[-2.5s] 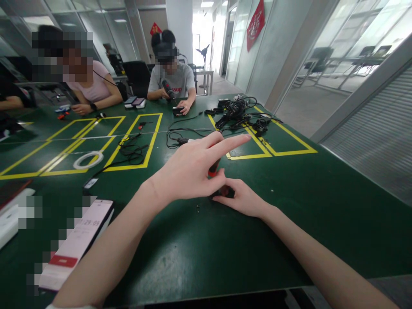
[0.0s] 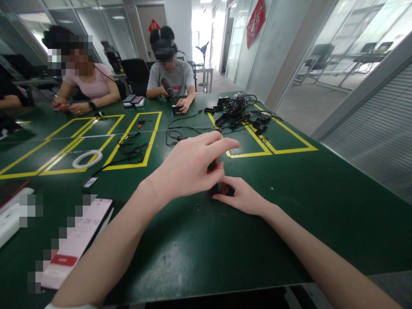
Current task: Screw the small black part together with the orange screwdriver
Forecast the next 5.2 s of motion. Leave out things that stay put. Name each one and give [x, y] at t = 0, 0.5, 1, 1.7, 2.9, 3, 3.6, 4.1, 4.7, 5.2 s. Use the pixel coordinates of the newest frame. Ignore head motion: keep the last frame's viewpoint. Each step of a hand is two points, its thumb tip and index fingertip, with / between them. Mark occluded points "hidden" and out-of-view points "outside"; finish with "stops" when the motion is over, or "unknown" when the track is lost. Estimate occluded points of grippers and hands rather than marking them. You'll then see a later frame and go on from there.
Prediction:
left hand: [218, 160]/[235, 151] [215, 159]/[237, 145] [225, 150]/[236, 165] [225, 145]/[222, 147] [221, 147]/[225, 149] [223, 145]/[221, 152] [219, 143]/[224, 148] [220, 143]/[221, 147] [221, 142]/[225, 143] [223, 144]/[219, 147]

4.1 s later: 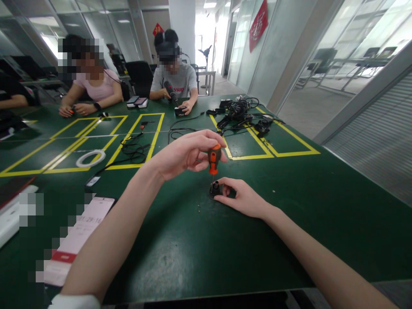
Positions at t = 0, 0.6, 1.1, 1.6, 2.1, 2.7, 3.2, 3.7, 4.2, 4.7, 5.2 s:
left hand: [223, 145]/[223, 148] [224, 144]/[228, 145] [226, 146]/[221, 148] [225, 140]/[223, 152] [222, 146]/[225, 149] [221, 142]/[226, 151] [227, 146]/[225, 152] [225, 146]/[225, 147] [238, 150]/[219, 149] [235, 138]/[225, 161] [223, 145]/[231, 163]

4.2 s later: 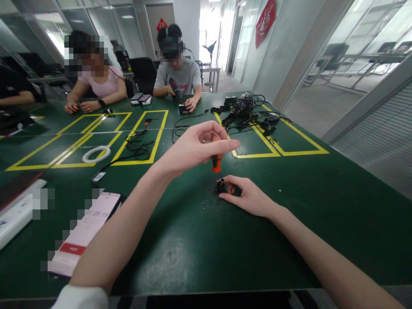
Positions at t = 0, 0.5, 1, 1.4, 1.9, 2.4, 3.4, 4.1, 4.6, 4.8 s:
left hand: [246, 147]/[226, 146] [244, 134]/[232, 159] [231, 142]/[239, 160] [240, 142]/[237, 157] [240, 134]/[231, 150] [242, 144]/[229, 150] [237, 140]/[236, 144] [241, 146]/[236, 149] [240, 145]/[236, 147] [241, 134]/[229, 157]

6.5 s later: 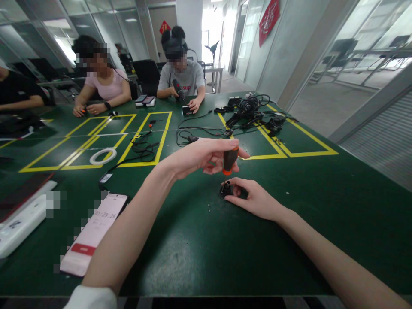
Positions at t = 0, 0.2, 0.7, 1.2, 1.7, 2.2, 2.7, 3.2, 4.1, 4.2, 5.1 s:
left hand: [247, 146]/[244, 165] [248, 148]/[239, 165] [244, 137]/[243, 162] [247, 149]/[245, 158] [247, 153]/[245, 158] [244, 153]/[242, 153] [243, 149]/[240, 152] [241, 152]/[237, 155] [247, 157]/[241, 157] [246, 150]/[239, 155] [243, 156]/[247, 152]

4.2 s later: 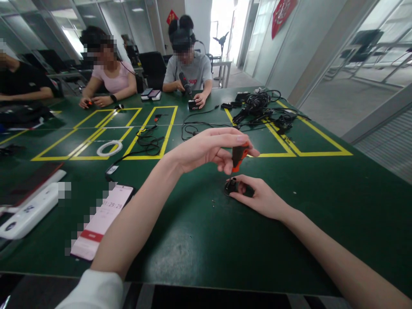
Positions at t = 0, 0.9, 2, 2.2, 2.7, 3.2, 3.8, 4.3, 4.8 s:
left hand: [257, 145]/[248, 151] [254, 151]/[257, 147] [256, 144]/[247, 149] [255, 146]/[256, 148] [255, 153]/[252, 148] [251, 140]/[244, 149] [244, 133]/[247, 151] [263, 152]/[247, 153] [263, 142]/[242, 157]

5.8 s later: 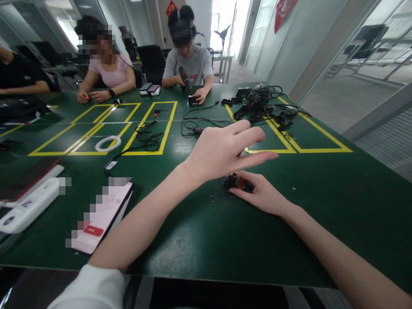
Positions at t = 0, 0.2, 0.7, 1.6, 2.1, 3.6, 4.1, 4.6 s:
left hand: [263, 151]/[256, 145] [241, 153]/[265, 140] [245, 147]/[274, 136] [242, 151]/[273, 133] [241, 149]/[269, 137] [243, 152]/[270, 140] [244, 156]/[270, 142] [240, 156]/[273, 142]

